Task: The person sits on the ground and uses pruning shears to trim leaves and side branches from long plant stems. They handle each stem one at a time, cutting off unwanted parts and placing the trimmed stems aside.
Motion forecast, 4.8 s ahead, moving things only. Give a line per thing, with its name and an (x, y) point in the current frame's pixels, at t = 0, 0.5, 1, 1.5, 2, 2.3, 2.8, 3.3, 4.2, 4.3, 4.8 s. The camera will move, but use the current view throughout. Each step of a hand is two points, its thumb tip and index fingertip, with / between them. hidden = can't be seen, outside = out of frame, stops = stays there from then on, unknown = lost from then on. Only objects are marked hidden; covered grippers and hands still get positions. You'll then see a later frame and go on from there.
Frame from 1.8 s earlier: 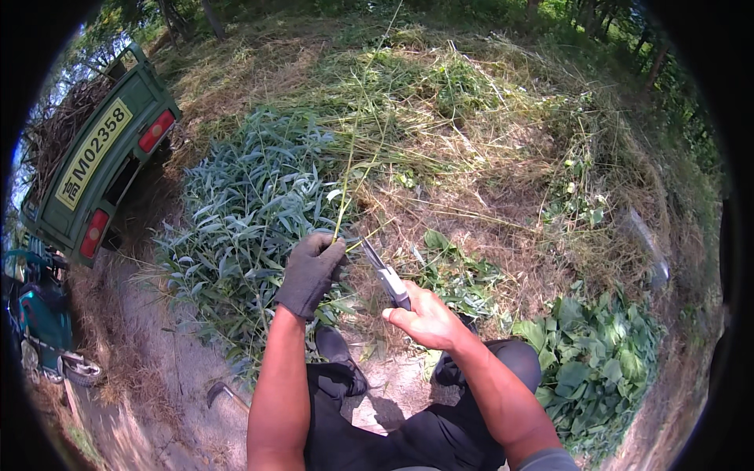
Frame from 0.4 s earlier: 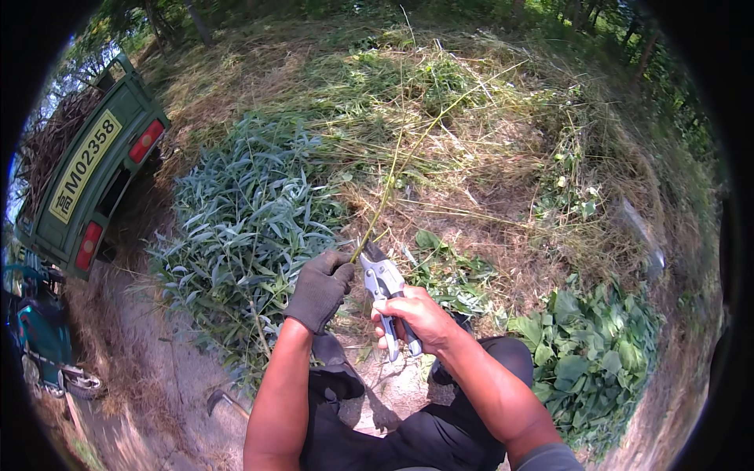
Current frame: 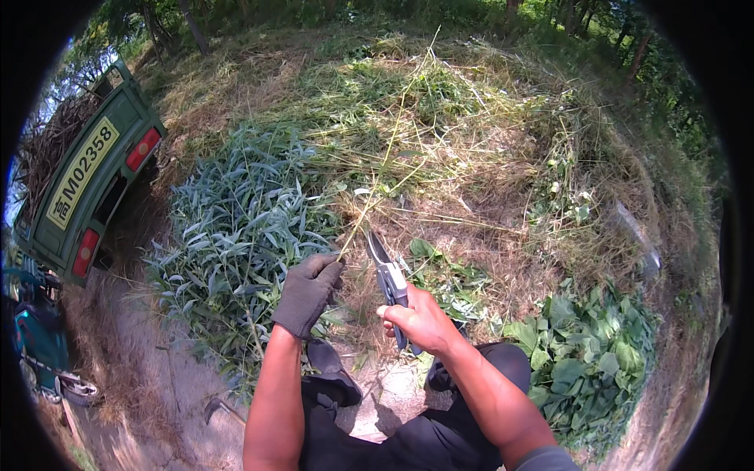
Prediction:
silver and black pruning shears: (391, 280) (418, 256) (401, 268) (400, 270) (444, 242) (448, 240) (462, 237) (438, 249) (443, 247) (442, 248) (461, 239)
thin forked green stem: (366, 212) (361, 219) (364, 226) (306, 228) (306, 231) (308, 230) (306, 228) (348, 244) (336, 240) (332, 239) (311, 235)
left hand: (340, 265)/(340, 270) (323, 274)/(324, 277) (326, 281)/(329, 283) (298, 279)/(297, 289) (293, 292)/(290, 301) (294, 297)/(289, 305) (291, 297)/(287, 303) (300, 315)/(298, 314) (294, 311)/(295, 312) (294, 311)/(294, 311) (288, 309)/(287, 309)
right hand: (381, 308)/(385, 298) (405, 286)/(410, 280) (392, 299)/(395, 276) (397, 304)/(396, 281) (433, 273)/(440, 271) (437, 269)/(443, 269) (447, 263)/(453, 269) (434, 282)/(446, 282) (434, 275)/(440, 272) (435, 277)/(441, 270) (458, 268)/(468, 259)

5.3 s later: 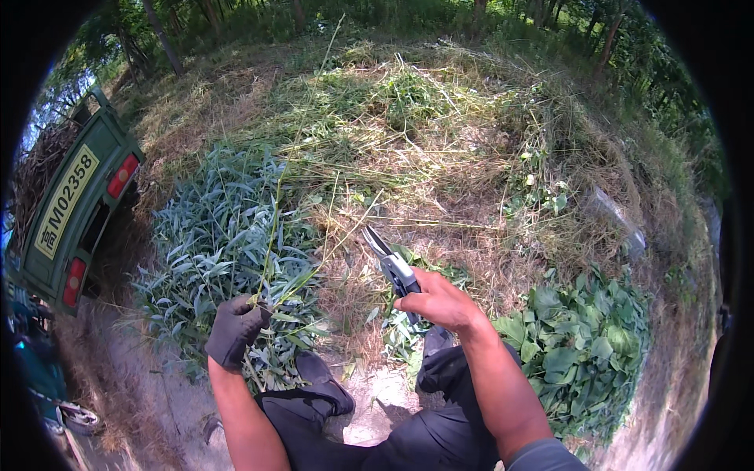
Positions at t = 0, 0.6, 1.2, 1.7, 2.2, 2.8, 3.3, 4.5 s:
silver and black pruning shears: (396, 268) (388, 272) (380, 280) (381, 287) (391, 268) (414, 247) stops
thin forked green stem: (269, 247) (286, 257) (294, 253) (327, 276) (302, 259) (322, 269) (322, 264) (330, 274)
left hand: (267, 309)/(266, 314) (279, 312)/(278, 316) (280, 309)/(277, 313) (297, 318)/(295, 313) (285, 307)/(286, 309) (292, 317)/(288, 317) (292, 317)/(290, 317) (296, 322)/(292, 321)
right hand: (399, 303)/(403, 295) (383, 303)/(391, 301) (383, 311)/(391, 302) (394, 312)/(403, 301) (389, 298)/(401, 294) (406, 277)/(413, 267) stops

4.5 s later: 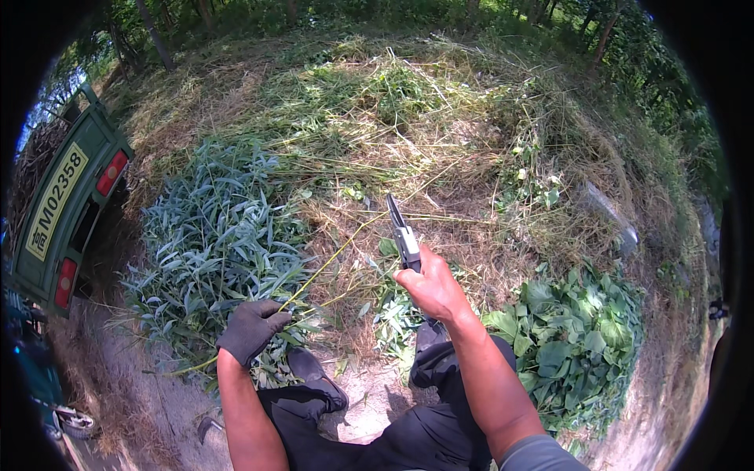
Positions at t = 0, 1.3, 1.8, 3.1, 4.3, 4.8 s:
silver and black pruning shears: (405, 241) (370, 274) (368, 273) (355, 293) (358, 284) (334, 310)
thin forked green stem: (322, 268) (307, 268) (315, 278) (282, 265) stops
left hand: (287, 319)/(283, 317) (288, 311)/(285, 311) (296, 315)/(292, 314) (275, 291)/(276, 301) (274, 287)/(275, 294) (279, 286)/(280, 288)
right hand: (399, 272)/(407, 267) (372, 306)/(375, 290) (372, 305)/(377, 289) (360, 326)/(366, 314) (358, 315)/(369, 304) (337, 341)/(334, 318)

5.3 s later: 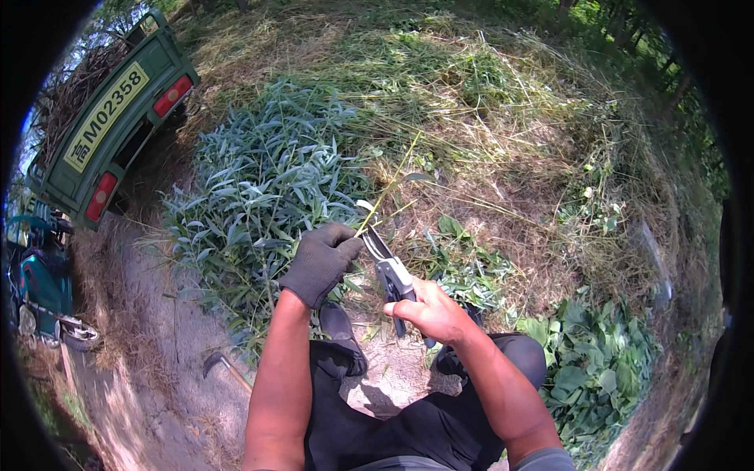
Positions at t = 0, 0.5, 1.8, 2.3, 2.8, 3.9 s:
silver and black pruning shears: (394, 276) (401, 271) (421, 259) (428, 247) (435, 240) (412, 263)
thin forked green stem: (368, 218) (389, 215) (390, 215) (378, 218) (385, 236) (373, 226)
left hand: (360, 242)/(358, 241) (375, 249)/(371, 245) (366, 241)/(366, 243) (357, 244)/(353, 248) (363, 255)/(360, 251) (358, 245)/(354, 246)
right hand: (389, 308)/(393, 300) (401, 294)/(393, 292) (407, 286)/(412, 280) (419, 280)/(422, 265) (424, 269)/(434, 257) (409, 295)/(419, 284)

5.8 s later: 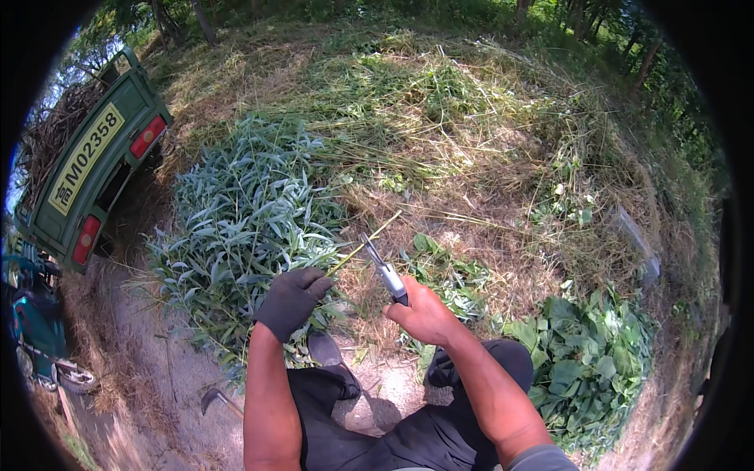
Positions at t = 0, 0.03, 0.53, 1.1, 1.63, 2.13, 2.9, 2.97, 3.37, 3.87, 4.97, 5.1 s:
silver and black pruning shears: (390, 277) (390, 277) (403, 266) (417, 255) (389, 278) (394, 275) (396, 271) (390, 278) (380, 288) (381, 286) (408, 277) (410, 277)
thin forked green stem: (348, 258) (347, 258) (349, 258) (349, 259) (353, 244) (364, 256) (336, 248) (335, 248) (345, 252) (355, 256) (384, 256) (383, 257)
left hand: (328, 284)/(325, 281) (329, 284)/(325, 282) (323, 281)/(316, 278) (320, 286)/(316, 290) (326, 281)/(325, 287) (332, 285)/(332, 286) (321, 273)/(323, 280) (321, 273)/(323, 279) (331, 273)/(336, 276) (341, 277)/(343, 280) (364, 283)/(362, 279) (364, 282)/(363, 278)
right hand: (385, 308)/(400, 299) (385, 308)/(400, 299) (398, 298)/(412, 291) (407, 287)/(420, 279) (387, 310)/(398, 300) (388, 305)/(404, 300) (389, 303)/(402, 297) (385, 307)/(398, 300) (377, 317)/(386, 304) (379, 316)/(391, 303) (402, 307)/(417, 298) (404, 307)/(419, 298)

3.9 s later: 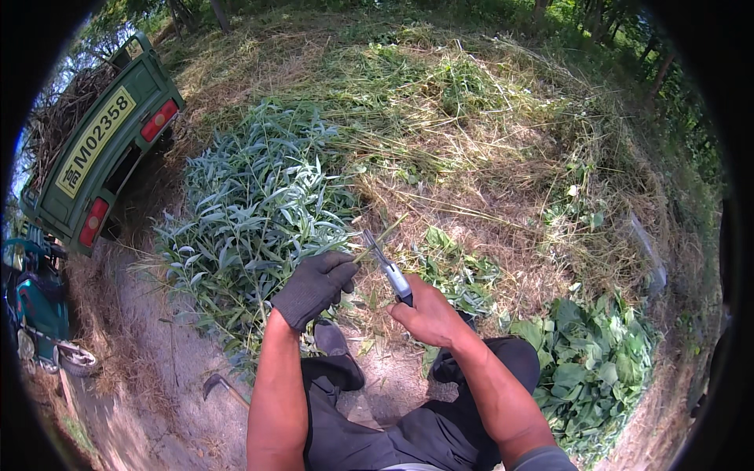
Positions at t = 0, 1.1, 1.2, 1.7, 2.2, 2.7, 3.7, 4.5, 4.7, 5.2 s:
silver and black pruning shears: (395, 277) (422, 270) (424, 269) (427, 266) (432, 267) (444, 255) (431, 259) (417, 264) (416, 264) (404, 270)
thin forked green stem: (370, 245) (399, 247) (397, 248) (401, 243) (405, 245) (390, 251) hidden hidden hidden hidden
thick leafy branch: hidden (246, 299) (246, 299) (246, 299) (246, 299) (246, 299) (246, 299) (260, 308) (249, 305) (231, 296)
left hand: (355, 266)/(356, 270) (377, 273)/(375, 269) (377, 272)/(376, 268) (381, 269)/(377, 264) (385, 268)/(383, 260) (386, 267)/(380, 254) (216, 325)/(227, 328) (294, 371)/(293, 376) (283, 370)/(282, 376) (256, 355)/(258, 349)
right hand: (391, 307)/(403, 295) (414, 299)/(430, 292) (416, 300)/(431, 292) (419, 298)/(432, 287) (425, 298)/(437, 292) (429, 285)/(445, 283) (418, 285)/(428, 283) (406, 286)/(419, 285) (405, 286)/(418, 287) (398, 295)/(411, 293)

